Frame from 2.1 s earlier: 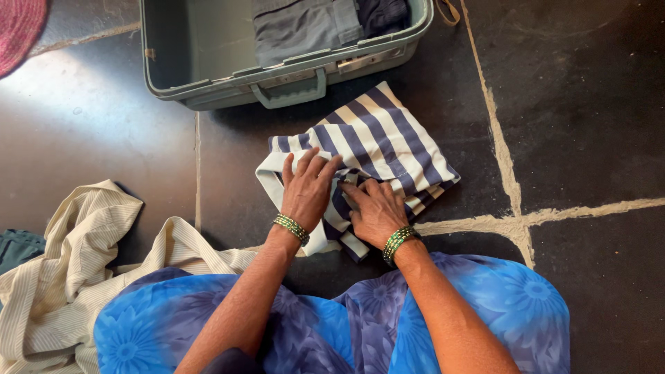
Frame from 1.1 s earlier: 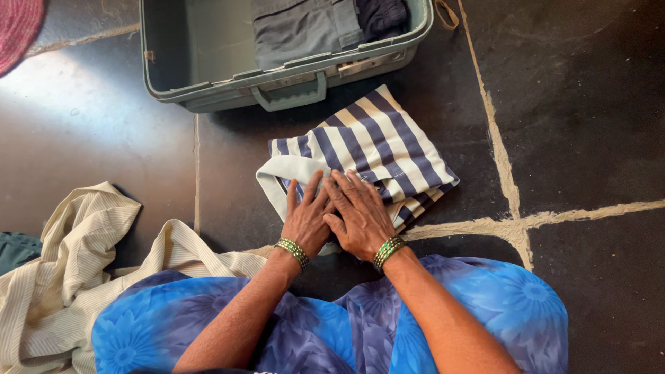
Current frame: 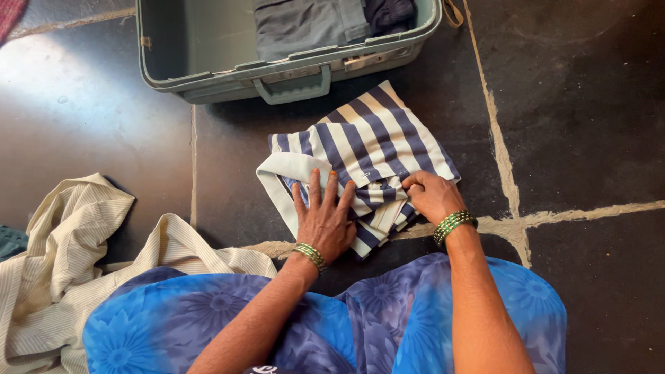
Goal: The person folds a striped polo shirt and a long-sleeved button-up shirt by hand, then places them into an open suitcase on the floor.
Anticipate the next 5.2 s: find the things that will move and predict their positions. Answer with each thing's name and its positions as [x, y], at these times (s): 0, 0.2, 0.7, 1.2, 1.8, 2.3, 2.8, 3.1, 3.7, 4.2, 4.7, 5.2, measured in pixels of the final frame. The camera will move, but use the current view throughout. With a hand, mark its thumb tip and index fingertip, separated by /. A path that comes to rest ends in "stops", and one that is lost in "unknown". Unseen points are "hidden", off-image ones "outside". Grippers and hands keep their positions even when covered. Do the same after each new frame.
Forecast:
left hand: [350, 227]/[350, 183] [353, 216]/[353, 183] [352, 219]/[359, 207] [352, 223]/[361, 204] [357, 211]/[360, 188] [349, 206]/[358, 180] [357, 195]/[364, 182] [365, 185]/[365, 173] [366, 175]/[363, 173] [368, 172]/[363, 180] [365, 180]/[356, 178] [367, 176]/[363, 177]
right hand: [412, 189]/[407, 186] [414, 193]/[406, 191] [411, 198]/[396, 191] [393, 195]/[378, 189] [390, 204]/[380, 169] [395, 202]/[387, 190] [387, 192]/[382, 186] [384, 193]/[379, 184] [384, 183]/[374, 183] [375, 182]/[381, 181] stops

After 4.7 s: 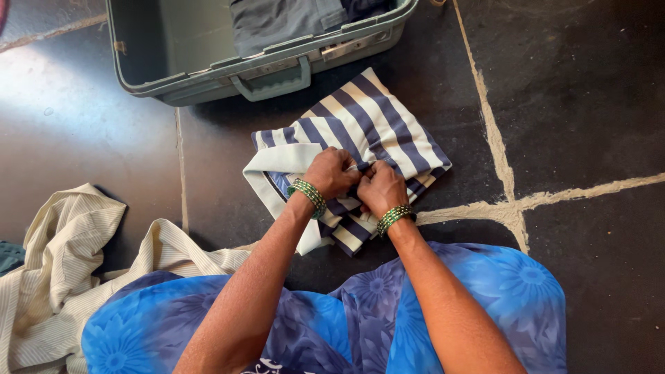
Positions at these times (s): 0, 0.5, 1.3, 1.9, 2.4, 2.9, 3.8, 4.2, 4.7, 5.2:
left hand: [356, 173]/[346, 172] [357, 169]/[353, 170] [357, 167]/[352, 170] [354, 167]/[354, 170] [356, 174]/[357, 167] [356, 173]/[355, 165] [372, 173]/[362, 163] [351, 199]/[360, 176] [355, 219]/[365, 198] [357, 169]/[355, 169]
right hand: [363, 176]/[367, 177] [364, 175]/[370, 177] [360, 176]/[368, 179] [364, 172]/[366, 178] [364, 173]/[363, 177] [373, 167]/[365, 173] [379, 167]/[370, 169] [377, 168]/[371, 174] [366, 176]/[370, 185] [368, 175]/[370, 177]

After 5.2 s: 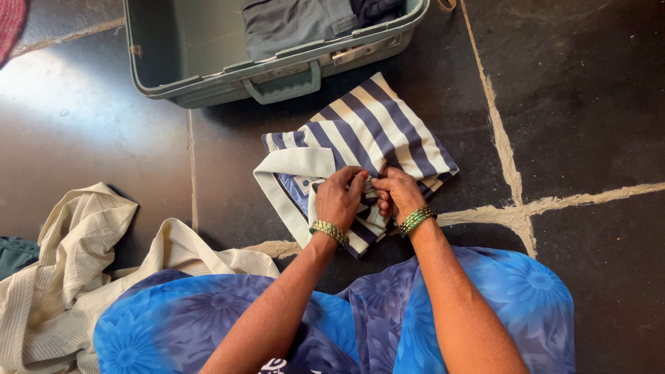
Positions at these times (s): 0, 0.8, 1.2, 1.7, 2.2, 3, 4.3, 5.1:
navy and white striped polo shirt: [361, 159] [362, 160] [362, 161] [364, 161] [363, 167] [367, 167] outside [247, 15]
left hand: [363, 173]/[361, 173] [358, 161]/[362, 172] [362, 210]/[365, 189] [361, 224]/[363, 196] [301, 223]/[291, 200] [289, 215]/[285, 203] [294, 201]/[300, 197] [285, 206]/[294, 197]
right hand: [374, 180]/[376, 182] [405, 163]/[397, 165] [415, 160]/[405, 146] [384, 166]/[392, 132] [375, 172]/[379, 141] [418, 187]/[408, 177] outside outside

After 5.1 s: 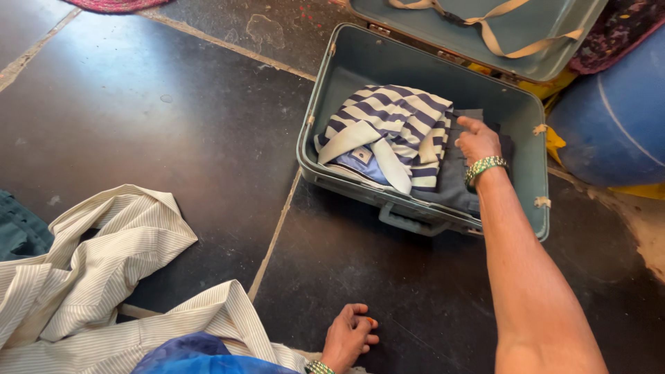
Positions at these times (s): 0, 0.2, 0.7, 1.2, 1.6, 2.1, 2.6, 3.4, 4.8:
cream long-sleeved button-up shirt: [88, 312] [88, 312] [88, 312] [177, 320] [327, 322] [343, 319] [366, 318] [399, 331] [426, 348]
left hand: [364, 320]/[364, 308] [366, 318]/[366, 309] [252, 317]/[235, 265] [380, 349]/[381, 336] outside/[368, 357] [326, 339]/[320, 320] outside/[352, 343] [395, 368]/[392, 338] [344, 330]/[335, 298]
right hand: [457, 141]/[460, 119] [459, 179]/[456, 155] outside/[384, 372] outside/[394, 349] [452, 363]/[443, 355] [501, 368]/[499, 358] [495, 347]/[502, 350] [507, 363]/[509, 355] outside

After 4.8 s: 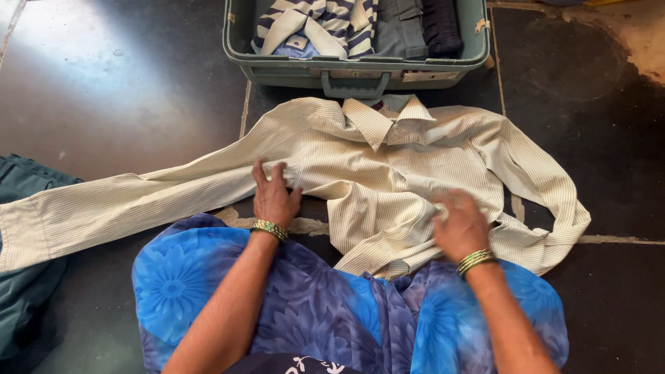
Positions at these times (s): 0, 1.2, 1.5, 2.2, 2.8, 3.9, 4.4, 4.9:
cream long-sleeved button-up shirt: [369, 182] [315, 180] [341, 185] [372, 179] [326, 183] [292, 174] [300, 182] [303, 183]
left hand: [299, 190]/[283, 166] [220, 155]/[215, 138] [243, 172]/[237, 148] [225, 171]/[222, 166] [224, 149]/[208, 121] [181, 147]/[153, 130] [370, 278]/[377, 273] [382, 244]/[382, 238]
right hand: [440, 219]/[440, 197] [390, 250]/[379, 232] [467, 212]/[474, 209] [345, 234]/[334, 203] [425, 218]/[433, 193] [412, 215]/[395, 202] [427, 239]/[419, 236] [395, 231]/[391, 225]

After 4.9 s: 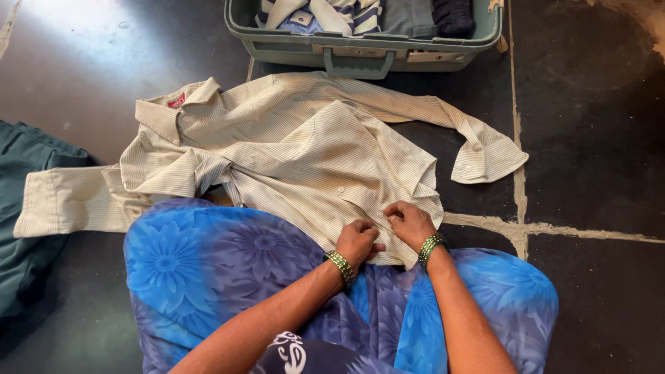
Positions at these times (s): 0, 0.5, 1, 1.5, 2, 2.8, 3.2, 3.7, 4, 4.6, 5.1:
left hand: [376, 230]/[377, 224] [378, 214]/[376, 219] [377, 212]/[374, 218] [380, 215]/[377, 224] [378, 215]/[374, 224] [371, 209]/[368, 209] [369, 210]/[366, 207] [365, 213]/[366, 211] [364, 213]/[365, 211] [368, 215]/[371, 217] [358, 211]/[364, 215]
right hand: [390, 217]/[388, 212] [388, 216]/[386, 211] [384, 212]/[385, 210] [383, 211]/[381, 209] [381, 211]/[383, 209] [388, 208]/[383, 207] [386, 212]/[375, 210] stops

